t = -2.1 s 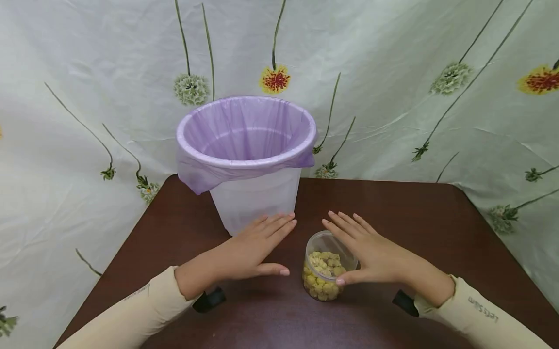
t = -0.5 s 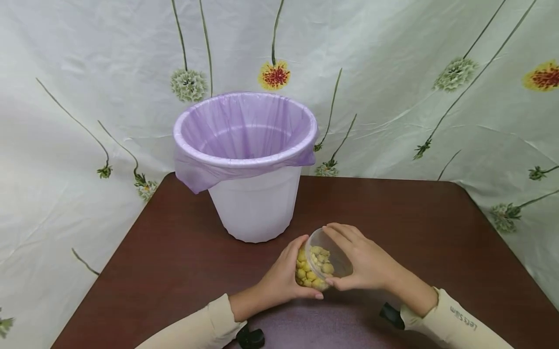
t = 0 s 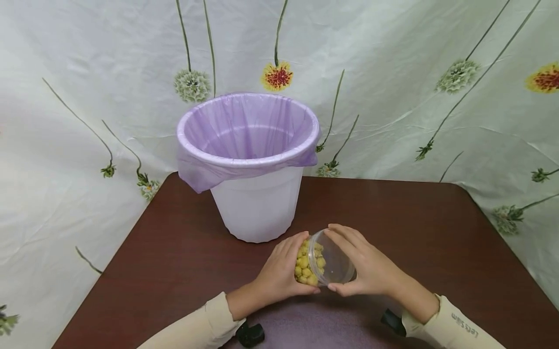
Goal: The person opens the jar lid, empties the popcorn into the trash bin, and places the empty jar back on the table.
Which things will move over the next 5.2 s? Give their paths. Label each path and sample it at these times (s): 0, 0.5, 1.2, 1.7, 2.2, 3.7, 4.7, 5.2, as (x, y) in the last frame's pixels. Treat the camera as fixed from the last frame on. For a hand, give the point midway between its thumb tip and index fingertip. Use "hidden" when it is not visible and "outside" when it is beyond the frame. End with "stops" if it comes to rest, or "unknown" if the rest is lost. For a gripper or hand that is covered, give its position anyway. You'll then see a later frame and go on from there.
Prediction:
clear round jar lid: (333, 257) (330, 261) (329, 256) (330, 258) (330, 259) (332, 260) (334, 256) (355, 236)
right hand: (315, 256) (315, 263) (309, 254) (312, 263) (311, 260) (314, 263) (318, 252) (342, 234)

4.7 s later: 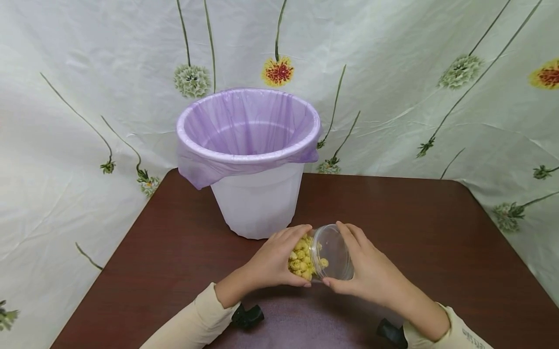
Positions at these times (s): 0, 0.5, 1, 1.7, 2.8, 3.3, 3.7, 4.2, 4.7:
clear plastic jar: (312, 256) (315, 255) (314, 255) (314, 254) (318, 254) (317, 254) (314, 254) (301, 217) (281, 148)
clear round jar lid: (335, 253) (356, 233) (379, 231) (387, 241) stops
yellow popcorn: (304, 259) (304, 259) (302, 259) (302, 258) (306, 258) (305, 257) (302, 258) (295, 226) (277, 167)
left hand: (300, 255) (298, 254) (296, 254) (296, 254) (300, 254) (299, 254) (296, 253) (276, 220) (258, 154)
right hand: (318, 249) (342, 231) (368, 228) (373, 232) (326, 125) (296, 120) stops

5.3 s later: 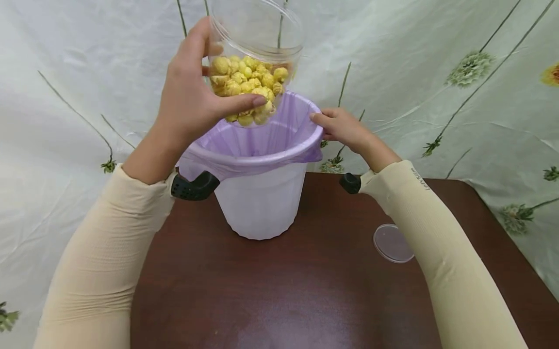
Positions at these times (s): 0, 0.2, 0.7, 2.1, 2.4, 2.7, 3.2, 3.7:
clear plastic jar: (252, 60) (239, 53) (231, 41) (222, 83) (222, 76) (223, 76) (229, 75) (239, 70)
yellow popcorn: (248, 85) (233, 75) (223, 56) (237, 114) (246, 136) hidden hidden hidden
left hand: (236, 69) (224, 60) (216, 34) (218, 72) (224, 76) (224, 75) (222, 73) (227, 73)

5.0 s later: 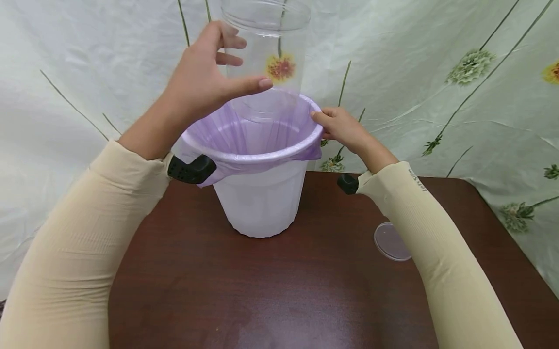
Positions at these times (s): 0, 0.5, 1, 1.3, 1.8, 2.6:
clear plastic jar: (264, 58) (285, 86) (313, 131) (322, 172) (319, 238) hidden
left hand: (243, 62) (265, 91) (287, 134) (294, 172) (296, 233) unknown

